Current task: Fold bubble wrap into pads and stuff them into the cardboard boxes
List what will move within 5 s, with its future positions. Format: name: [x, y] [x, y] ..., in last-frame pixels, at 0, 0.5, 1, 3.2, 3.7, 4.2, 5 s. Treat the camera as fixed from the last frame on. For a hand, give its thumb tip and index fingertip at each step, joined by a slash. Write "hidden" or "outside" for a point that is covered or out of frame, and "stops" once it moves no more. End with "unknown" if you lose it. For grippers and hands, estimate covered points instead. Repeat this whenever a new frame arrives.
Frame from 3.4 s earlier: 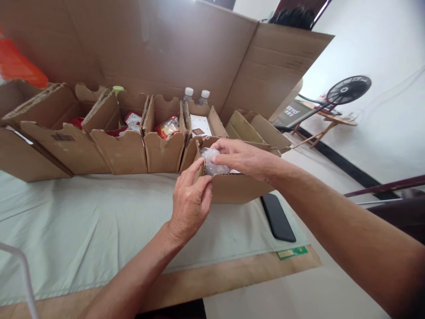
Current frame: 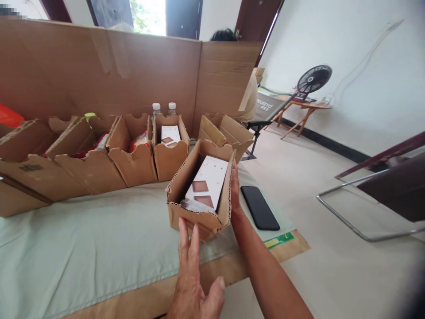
cardboard box holding a white carton: [203, 191] [205, 183] [213, 167] [192, 137] stops
cardboard box holding a white carton: [170, 148] [170, 148] [170, 148] [170, 148] [172, 205] [182, 211] [199, 209]
white carton with brown squares: [170, 135] [170, 135] [170, 135] [170, 135] [170, 135] [170, 208] [175, 164]
left hand: [214, 270]/[194, 226] [233, 273]/[209, 221] [229, 235]/[221, 197] [119, 318]/[111, 282] [132, 243]/[124, 221] [136, 237]/[129, 222] [136, 239]/[125, 220]

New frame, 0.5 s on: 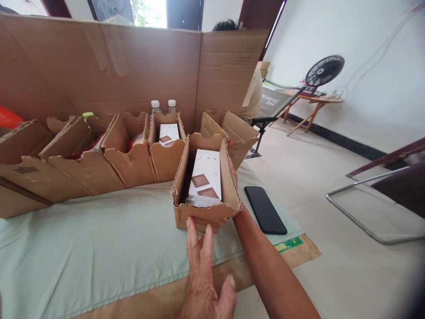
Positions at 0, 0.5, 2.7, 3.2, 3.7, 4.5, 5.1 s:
cardboard box holding a white carton: [205, 184] [214, 168] [190, 136] stops
cardboard box holding a white carton: [169, 146] [169, 146] [169, 146] [170, 207] [182, 213] [199, 210] [183, 179]
white carton with brown squares: [169, 134] [169, 134] [169, 134] [169, 134] [169, 210] [173, 164] [173, 164]
left hand: [235, 283]/[208, 226] [231, 241]/[222, 199] outside/[104, 292] [127, 249]/[119, 226] [132, 242]/[126, 226] [132, 244]/[122, 224] [146, 217]/[140, 198]

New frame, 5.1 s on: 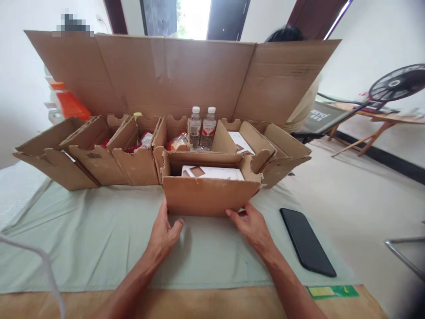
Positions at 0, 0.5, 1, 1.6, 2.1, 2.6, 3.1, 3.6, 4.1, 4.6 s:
cardboard box holding a white carton: [209, 186] [234, 179] stops
bubble wrap sheet: hidden hidden outside outside outside [120, 262] [131, 230] [130, 229] [137, 232] [136, 233]
left hand: [181, 219]/[175, 199] [165, 227]/[159, 202] [77, 250]/[87, 237] [68, 250]/[77, 239] [16, 238]/[55, 222] [118, 211]/[115, 190] [100, 292]/[113, 247] [125, 253]/[129, 232] [128, 253]/[133, 236] [125, 253]/[132, 237]
right hand: [230, 210]/[232, 210] [240, 236]/[241, 225] [97, 233]/[93, 235] outside [63, 248]/[47, 256] unknown

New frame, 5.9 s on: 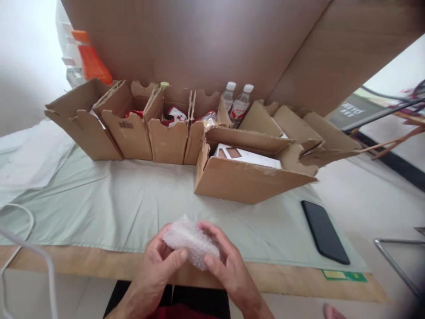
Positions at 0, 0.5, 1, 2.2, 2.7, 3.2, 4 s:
cardboard box holding a white carton: [251, 170] [251, 170] [251, 170] [239, 192] [252, 179] [232, 186] [237, 127]
bubble wrap sheet: [191, 243] [256, 130] hidden [221, 174] [221, 174] [221, 174] hidden
left hand: [188, 242]/[187, 228] [191, 229]/[194, 224] [194, 232]/[198, 230] [221, 214]/[192, 171] unknown
right hand: [200, 254]/[198, 228] [271, 143]/[269, 137] unknown

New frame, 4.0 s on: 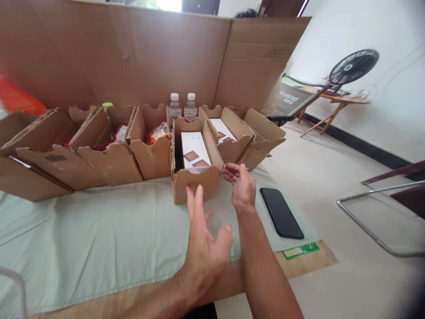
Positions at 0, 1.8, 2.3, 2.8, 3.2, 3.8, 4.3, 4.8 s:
cardboard box holding a snack bag: [151, 144] [202, 218] [167, 176] stops
bubble wrap sheet: hidden hidden hidden outside outside outside outside [80, 271]
left hand: [222, 224]/[200, 187] [148, 244]/[139, 214] [136, 225]/[121, 202] [77, 259]/[82, 238] [99, 256]/[104, 241] [43, 261]/[47, 239] [38, 269]/[46, 247] [65, 245]/[46, 226]
right hand: [241, 163]/[225, 166] [221, 264]/[225, 246] [196, 206]/[198, 200] [97, 245]/[85, 246] outside outside [90, 306]/outside outside/[121, 315]

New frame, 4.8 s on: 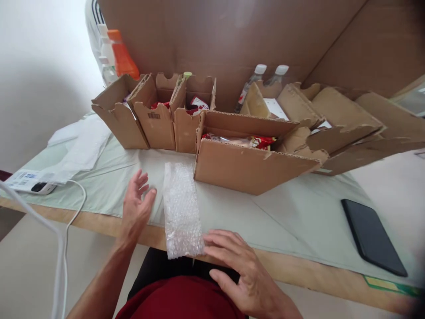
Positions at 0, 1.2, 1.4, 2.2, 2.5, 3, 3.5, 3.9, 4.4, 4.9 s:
bubble wrap sheet: [182, 209] [176, 213] [170, 208] [203, 210] [213, 213] [206, 211] [197, 213] [178, 220] [165, 202] [167, 203]
left hand: [157, 188]/[143, 171] [172, 231]/[182, 227] [159, 202]/[165, 196] [164, 207]/[158, 199] [186, 207]/[189, 190] [185, 210]/[188, 193] [168, 220]/[176, 208] [163, 188]/[179, 185] [157, 248]/[165, 226] [155, 226]/[158, 225]
right hand: [215, 268]/[200, 254] [174, 169]/[167, 159] [175, 219]/[170, 203] [279, 221]/[260, 207] [196, 219]/[192, 198] [248, 234]/[246, 213] [244, 233]/[231, 231] [193, 264]/[181, 262] [167, 237]/[157, 237] [179, 223]/[177, 201]

